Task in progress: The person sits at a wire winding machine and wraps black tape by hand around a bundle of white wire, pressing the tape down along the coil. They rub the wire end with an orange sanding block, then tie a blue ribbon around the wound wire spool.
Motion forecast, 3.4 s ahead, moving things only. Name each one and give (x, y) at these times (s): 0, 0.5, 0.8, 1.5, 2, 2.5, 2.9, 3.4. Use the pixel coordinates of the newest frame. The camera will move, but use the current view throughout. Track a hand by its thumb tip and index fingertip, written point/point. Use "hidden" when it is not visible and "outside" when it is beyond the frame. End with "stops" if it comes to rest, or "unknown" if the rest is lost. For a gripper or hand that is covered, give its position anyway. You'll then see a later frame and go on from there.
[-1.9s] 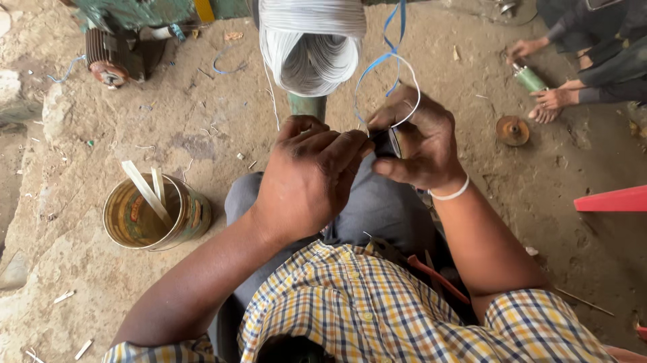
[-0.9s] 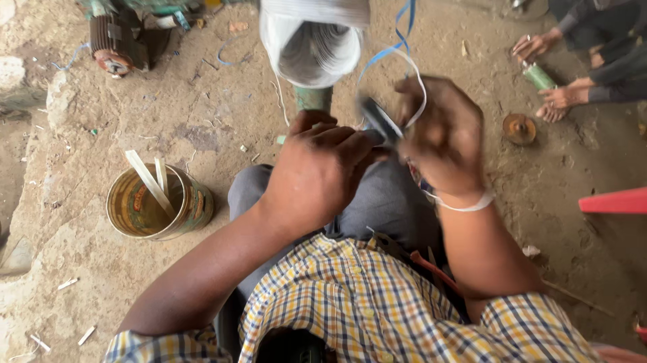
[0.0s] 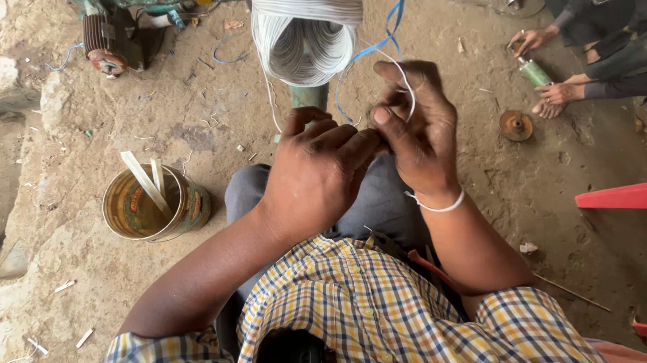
black tape roll: (389, 126) (393, 138) (376, 107) (381, 136) (391, 137) (394, 141) (424, 122) hidden
white wire lead with black taped section: (378, 137) (373, 134) (376, 134) (360, 145) (371, 146) (376, 137) (408, 108) hidden
left hand: (373, 154)/(373, 141) (367, 150)/(369, 136) (375, 154)/(375, 138) (371, 158)/(368, 142) (367, 157)/(370, 143) (371, 155)/(370, 137) (389, 130)/(398, 76) (424, 48)/(432, 21)
right hand: (378, 116)/(382, 82) (397, 157)/(386, 122) (381, 126)/(385, 73) (401, 166)/(388, 102) (378, 174)/(377, 129) (404, 144)/(380, 88) (441, 148)/(483, 86) (501, 47)/(493, 35)

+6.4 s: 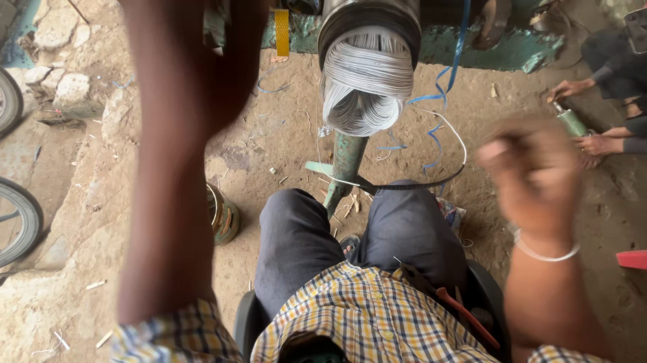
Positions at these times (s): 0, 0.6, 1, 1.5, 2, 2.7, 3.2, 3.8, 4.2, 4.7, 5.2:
white wire lead with black taped section: (402, 186) (422, 24) (378, 97) (390, 197) (394, 197) (409, 186) (400, 185) (373, 123) (366, 136) (358, 77) (388, 79)
right hand: (490, 146)/(498, 132) (499, 84)/(511, 67) (445, 112)/(462, 100) (414, 210)/(434, 184) (366, 207)/(359, 208) (369, 212)/(396, 168) (371, 169)/(382, 166) (397, 118)/(413, 104) (386, 126)/(394, 110) (382, 93)/(401, 79) (380, 101)/(398, 26)

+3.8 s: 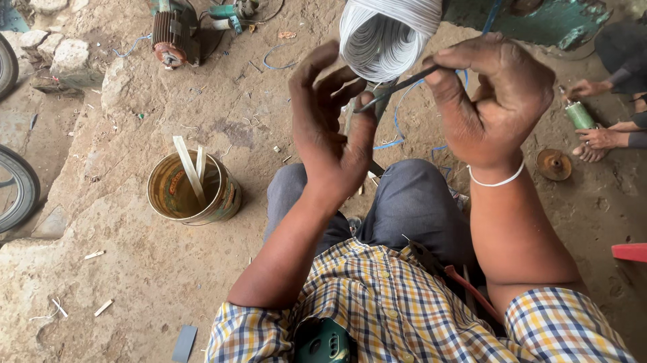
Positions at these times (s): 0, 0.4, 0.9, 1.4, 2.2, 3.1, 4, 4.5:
white wire lead with black taped section: (398, 88) (388, 102) (387, 35) (421, 34) (460, 43) (463, 40) (486, 38) (464, 34)
left hand: (365, 100)/(329, 66) (373, 106)/(346, 76) (346, 62)/(340, 26) (409, 30)/outside (457, 60)/(474, 10) (390, 56)/outside (473, 45)/outside (435, 37)/outside
right hand: (433, 73)/(449, 60) (420, 82)/(429, 66) (420, 44)/(441, 31) (419, 51)/outside (503, 33)/(470, 5) (519, 47)/outside (516, 54)/outside (415, 137)/(428, 105)

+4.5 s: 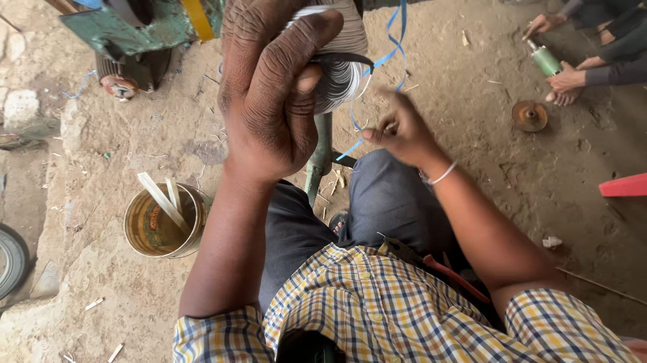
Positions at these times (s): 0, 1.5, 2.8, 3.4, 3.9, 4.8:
white wire lead with black taped section: (342, 57) (311, 129) stops
blue plastic ribbon: (396, 50) (404, 99) outside outside (304, 0) (364, 58)
left hand: (318, 62)/(324, 16) (260, 201)/(260, 199) (308, 119)/(259, 41) (303, 93)/(257, 29) (306, 96)/(269, 29) (325, 126)/(296, 104)
right hand: (370, 131)/(377, 95) (366, 188)/(363, 179) outside outside outside (338, 10)/(337, 7)

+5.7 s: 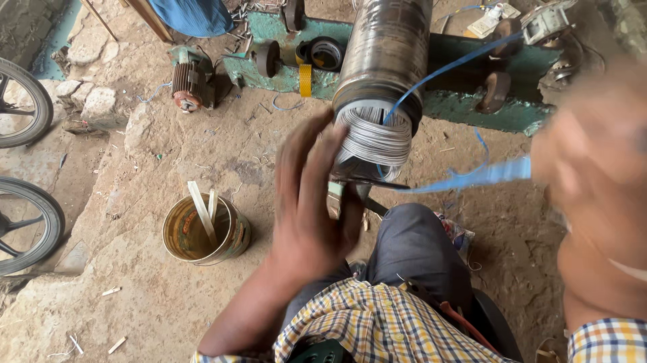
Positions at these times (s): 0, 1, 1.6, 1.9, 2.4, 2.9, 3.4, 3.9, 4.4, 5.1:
blue plastic ribbon: (475, 176) (455, 171) (438, 184) (432, 118) (410, 185) (433, 171) (453, 175) (426, 192) (458, 187) (465, 183)
left hand: (354, 193)/(349, 146) (376, 176)/(344, 168) (368, 173)/(358, 157) (366, 184)/(358, 168) (422, 285)/(419, 263) (368, 165)/(384, 135) (395, 165)/(412, 132) (401, 154)/(425, 121) (387, 160)/(414, 114) (402, 183)/(375, 196)
right hand: (482, 175)/(485, 151) (427, 108)/(396, 103) (426, 108)/(397, 101) (427, 90)/(424, 80) (414, 227)/(401, 227) (414, 200)/(406, 200) (431, 223)/(417, 216) (424, 246)/(418, 228) (451, 232)/(451, 212) (462, 229)/(457, 215)

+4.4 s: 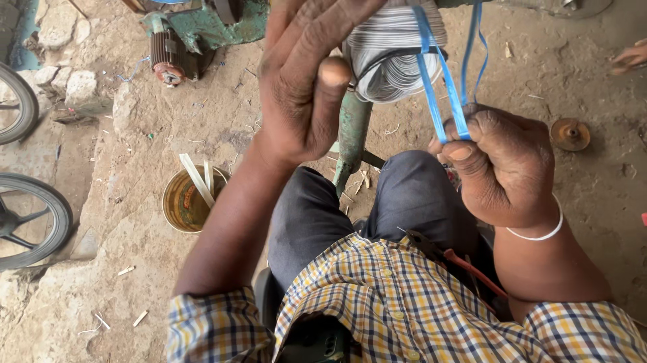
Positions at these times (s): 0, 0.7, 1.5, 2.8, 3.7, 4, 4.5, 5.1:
blue plastic ribbon: (450, 96) (459, 94) (445, 96) (430, 73) (417, 95) (497, 133) (459, 28) (418, 41)
left hand: (365, 68)/(391, 5) (390, 109)/(364, 130) (385, 57)/(404, 0) (397, 50)/(416, 9) (424, 189)/(455, 162) (442, 137)/(480, 92) (400, 110)/(425, 80) (418, 122)/(429, 104)
right hand: (445, 146)/(445, 129) (458, 145)/(452, 136) (442, 145)/(437, 147) (443, 98)/(421, 98) (420, 107)/(414, 80) (414, 116)/(405, 98) (422, 110)/(406, 89) (423, 92)/(416, 97)

